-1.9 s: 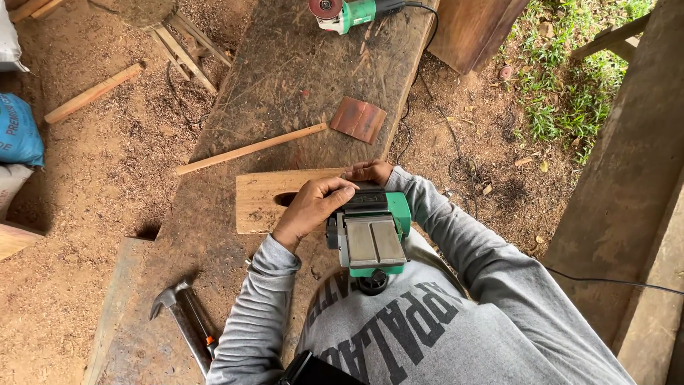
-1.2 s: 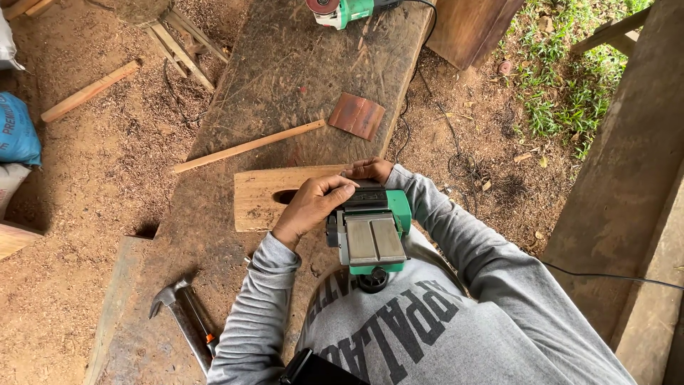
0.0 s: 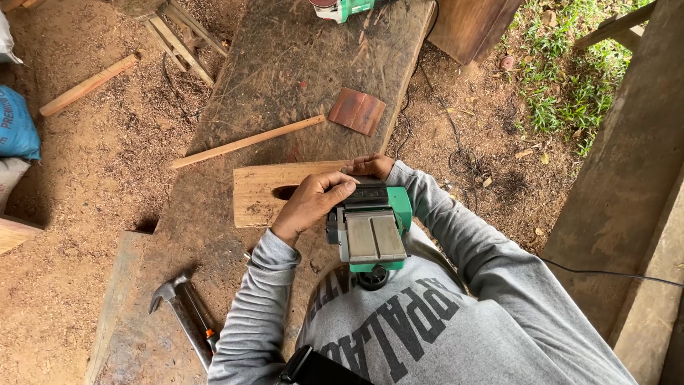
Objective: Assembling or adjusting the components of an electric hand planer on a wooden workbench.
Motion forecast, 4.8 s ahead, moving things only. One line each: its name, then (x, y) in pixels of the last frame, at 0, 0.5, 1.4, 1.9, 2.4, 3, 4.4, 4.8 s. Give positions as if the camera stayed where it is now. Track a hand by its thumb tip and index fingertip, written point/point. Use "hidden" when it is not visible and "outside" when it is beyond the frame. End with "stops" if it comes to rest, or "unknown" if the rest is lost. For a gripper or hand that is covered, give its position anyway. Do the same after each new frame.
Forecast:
small black blade-setting gauge: (366, 194) (363, 195) (357, 190) (355, 192) (348, 193) (363, 189) (367, 195) (367, 195)
left hand: (352, 187)/(355, 188) (351, 190)/(358, 185) (359, 192)/(359, 184) (350, 185)/(353, 186) (360, 191)/(349, 185) (348, 194)/(351, 188) (351, 201)/(356, 194) (353, 202)/(356, 194)

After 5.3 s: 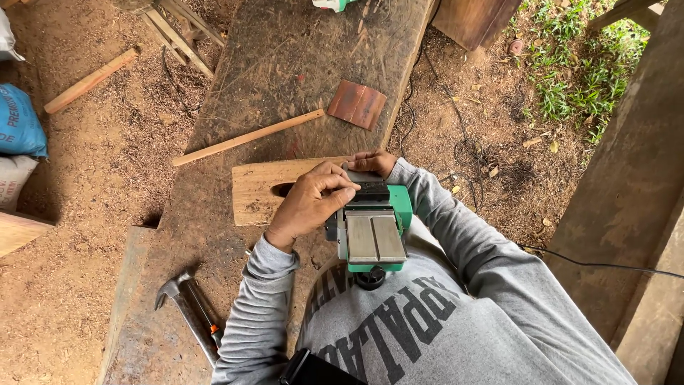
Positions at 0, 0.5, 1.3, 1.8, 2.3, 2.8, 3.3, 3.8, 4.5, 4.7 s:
right hand: (353, 165)/(346, 165) (352, 164)/(345, 165) (353, 167)/(346, 166) (352, 164)/(345, 166) (353, 162)/(344, 163) (354, 164)/(345, 165) (357, 167)/(349, 167) (356, 166)/(349, 172) (359, 179)/(348, 173) (358, 180)/(347, 173)

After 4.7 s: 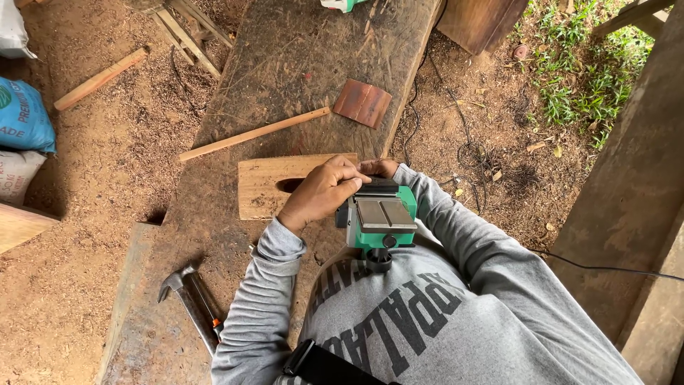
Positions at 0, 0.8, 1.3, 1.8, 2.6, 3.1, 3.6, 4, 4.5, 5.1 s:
green electric hand planer: (379, 214) (380, 216) (382, 219) (384, 218) (371, 201) (373, 192) (376, 189) (371, 184) (356, 187) (332, 200)
small black blade-setting gauge: (377, 186) (377, 186) (381, 187) (387, 187) (376, 173) (366, 178) (368, 179) (358, 179) (350, 177) (327, 196)
left hand: (361, 183)/(366, 181) (360, 184)/(365, 182) (354, 217)/(364, 184) (367, 187)/(375, 185) (375, 190)/(365, 171) (384, 198)/(357, 171) (374, 201)/(359, 168) (365, 200)/(351, 168) (346, 201)/(345, 165) (333, 222)/(321, 188)
right hand: (363, 178)/(351, 172) (362, 172)/(353, 172) (363, 162)/(356, 169) (374, 154)/(362, 157) (381, 142)/(374, 143) (383, 146)/(378, 147) (389, 141)/(385, 138) (379, 151)/(376, 135) (393, 160)/(391, 149) (366, 210)/(372, 178)

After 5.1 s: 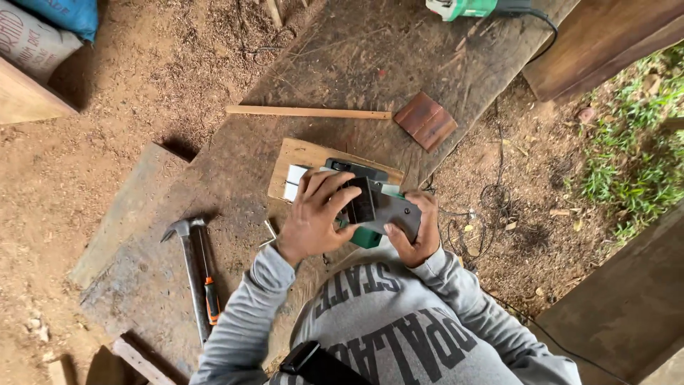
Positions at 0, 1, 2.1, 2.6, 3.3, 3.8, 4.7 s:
green electric hand planer: (361, 203) (348, 200) stops
small black blade-setting gauge: (359, 200) (329, 259) (331, 270) (322, 271) (338, 263) (342, 262) (350, 260)
wooden-handled blade with red collar: (273, 288) (273, 288) (273, 288) (266, 317) (288, 293) (275, 304) (277, 311)
left hand: (354, 226)/(357, 192) (347, 282)/(308, 265) (315, 303)/(289, 288) (296, 286)/(277, 275) (298, 287)/(293, 283) (320, 279)/(309, 281) (321, 285)/(312, 287)
right hand: (390, 224)/(410, 195) (360, 263)/(340, 243) (357, 256)/(327, 256) (343, 259)/(322, 262) (343, 269)/(341, 259) (347, 271)/(345, 262) (347, 269)/(350, 252)

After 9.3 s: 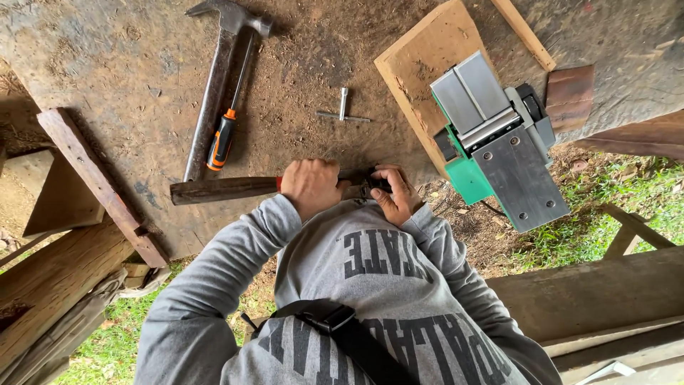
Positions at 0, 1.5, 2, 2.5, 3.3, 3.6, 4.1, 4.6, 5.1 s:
small black blade-setting gauge: (376, 181) (377, 179) (377, 179) (376, 180) (378, 178) (378, 178) (382, 185) (377, 186) (375, 196)
wooden-handled blade with red collar: (274, 185) (270, 191) (274, 189) (277, 183) (278, 182) (273, 187) (277, 167) (265, 177) (253, 200)
left hand: (348, 182)/(327, 179) (349, 193)/(328, 186) (349, 187)/(328, 182) (348, 183)/(328, 179) (349, 183)/(327, 179) (350, 192)/(328, 186) (297, 148)/(276, 149) (289, 150)/(267, 140) (315, 174)/(299, 149)
right hand: (372, 189)/(377, 175) (370, 187)/(379, 172) (369, 187)/(379, 172) (368, 189)/(378, 173) (368, 187)/(379, 172) (368, 185)/(379, 168) (388, 182)/(391, 174) (380, 195)/(383, 178) (381, 200)/(381, 176)

